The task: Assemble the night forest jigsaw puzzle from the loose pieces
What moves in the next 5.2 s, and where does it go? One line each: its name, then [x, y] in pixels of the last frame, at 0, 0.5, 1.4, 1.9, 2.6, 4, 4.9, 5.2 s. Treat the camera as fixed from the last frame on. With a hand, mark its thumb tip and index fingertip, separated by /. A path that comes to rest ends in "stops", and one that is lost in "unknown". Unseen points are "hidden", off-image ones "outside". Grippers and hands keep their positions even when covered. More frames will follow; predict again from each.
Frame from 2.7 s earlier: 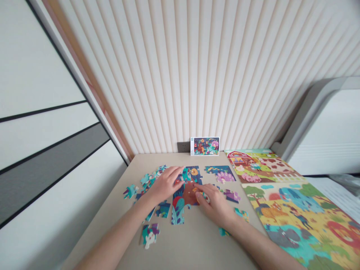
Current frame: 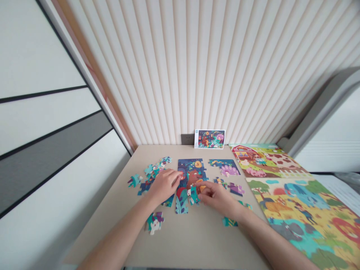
teal puzzle piece with white figure: [192, 195] [195, 211] [163, 198] stops
purple and pink puzzle piece: [236, 189] [236, 189] [236, 189] [236, 189] [236, 188] [227, 184] [231, 189] [231, 189]
light blue leaf-pattern puzzle piece: [165, 160] [165, 160] [165, 160] [165, 160] [165, 160] [165, 160] [166, 161] [174, 162]
left hand: [179, 177]/[183, 176] [157, 162]/[160, 162] [165, 171]/[168, 169] [170, 176]/[171, 172] [170, 176]/[170, 171] [169, 177]/[166, 169] [168, 164]/[166, 157] [173, 168]/[173, 156]
right hand: [199, 196]/[194, 186] [196, 205]/[190, 206] [193, 242]/[185, 241] [221, 207]/[217, 205] [237, 188]/[237, 184] [227, 179]/[227, 179] [229, 177]/[228, 177] [227, 180]/[226, 180]

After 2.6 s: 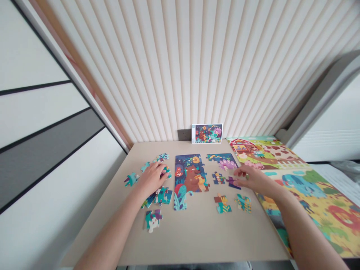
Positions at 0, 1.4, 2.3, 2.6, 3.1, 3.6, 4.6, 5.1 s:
purple and pink puzzle piece: [234, 182] [225, 179] [229, 184] stops
light blue leaf-pattern puzzle piece: [163, 157] [163, 157] [163, 158] [171, 158] [194, 202] [194, 203] [189, 201] [195, 206]
left hand: [167, 173]/[168, 168] [167, 174]/[163, 166] [165, 161]/[163, 153] [170, 164]/[169, 153] [192, 215]/[199, 191] [177, 183]/[183, 175] [186, 198]/[189, 179] [187, 196]/[190, 179]
right hand: [236, 182]/[236, 177] [225, 173]/[225, 174] [227, 171]/[226, 171] [225, 174]/[224, 174] [223, 177]/[221, 176] [202, 212]/[196, 199] [199, 207]/[191, 202] [200, 216]/[192, 197]

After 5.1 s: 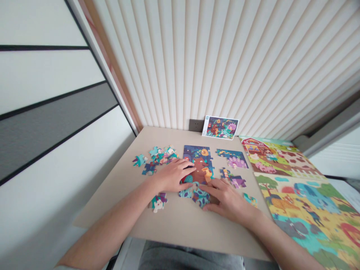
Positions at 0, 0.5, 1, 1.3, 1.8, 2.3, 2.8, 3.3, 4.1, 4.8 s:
light blue leaf-pattern puzzle piece: [201, 197] [206, 200] [201, 193] [199, 191] stops
right hand: [205, 207]/[198, 188] [206, 212]/[199, 190] [206, 189]/[208, 194] [204, 189]/[201, 185] [202, 189]/[200, 186] [201, 190]/[200, 191] [200, 196]/[200, 187] [200, 197]/[199, 189] [233, 172]/[229, 170] [233, 170]/[231, 163]

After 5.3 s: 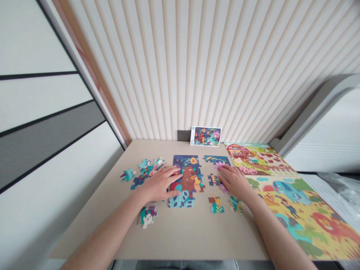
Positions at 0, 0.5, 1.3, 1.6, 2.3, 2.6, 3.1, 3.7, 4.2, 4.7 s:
teal and pink puzzle piece: hidden hidden hidden hidden hidden hidden [154, 170] [162, 166] [149, 151] [149, 159]
left hand: [180, 193]/[184, 176] [173, 177]/[177, 172] [160, 166]/[163, 161] [145, 160]/[146, 158] [133, 154]/[132, 148] [127, 155]/[128, 151] [159, 177]/[161, 163] [160, 168]/[166, 166] [144, 156]/[148, 151] [150, 162]/[153, 159]
right hand: [220, 175]/[218, 168] [221, 176]/[218, 168] [221, 175]/[218, 168] [223, 173]/[219, 168] [221, 172]/[216, 171] [220, 173]/[216, 172] [218, 175]/[215, 173] stops

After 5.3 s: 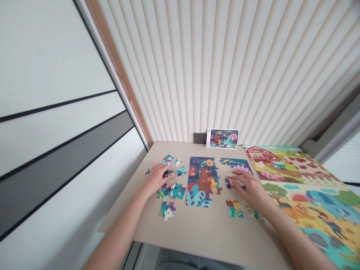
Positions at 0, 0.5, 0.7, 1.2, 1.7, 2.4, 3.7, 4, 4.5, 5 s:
dark blue and teal puzzle piece: [181, 192] [181, 192] [181, 192] [181, 192] [181, 192] [181, 192] [179, 176] [201, 180] [211, 191] [180, 189]
left hand: [172, 174]/[174, 168] [168, 170]/[171, 158] [171, 177]/[177, 168] [166, 190]/[170, 175] [167, 199]/[175, 182] [157, 178]/[156, 174] [175, 174]/[176, 169] [202, 173]/[206, 172] [214, 182]/[215, 182] [178, 177]/[182, 177]
right hand: [234, 181]/[229, 179] [234, 182]/[230, 179] [235, 181]/[231, 178] [234, 181]/[230, 179] [258, 170]/[255, 170] [247, 175]/[246, 173] [243, 177]/[240, 176] [235, 181]/[231, 180] [222, 199]/[215, 188] [226, 198]/[218, 196]

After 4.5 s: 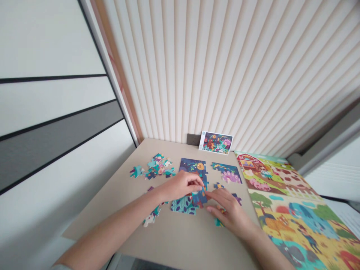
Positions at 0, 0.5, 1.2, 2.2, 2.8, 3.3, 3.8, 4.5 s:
dark blue and teal puzzle piece: [199, 197] [166, 193] [166, 195] [166, 195] [166, 195] [166, 195] [166, 195] [192, 211]
left hand: [203, 189]/[204, 189] [165, 180]/[170, 179] [150, 179]/[152, 176] [155, 176]/[154, 172] [157, 182]/[158, 169] [158, 181]/[161, 165] [157, 184]/[163, 168] [187, 221]/[202, 202]
right hand: [210, 207]/[204, 195] [214, 206]/[206, 204] [215, 204]/[208, 202] [214, 204]/[208, 201] [213, 203]/[207, 201] [212, 203]/[206, 201] [212, 203]/[206, 201] [202, 206]/[194, 203]

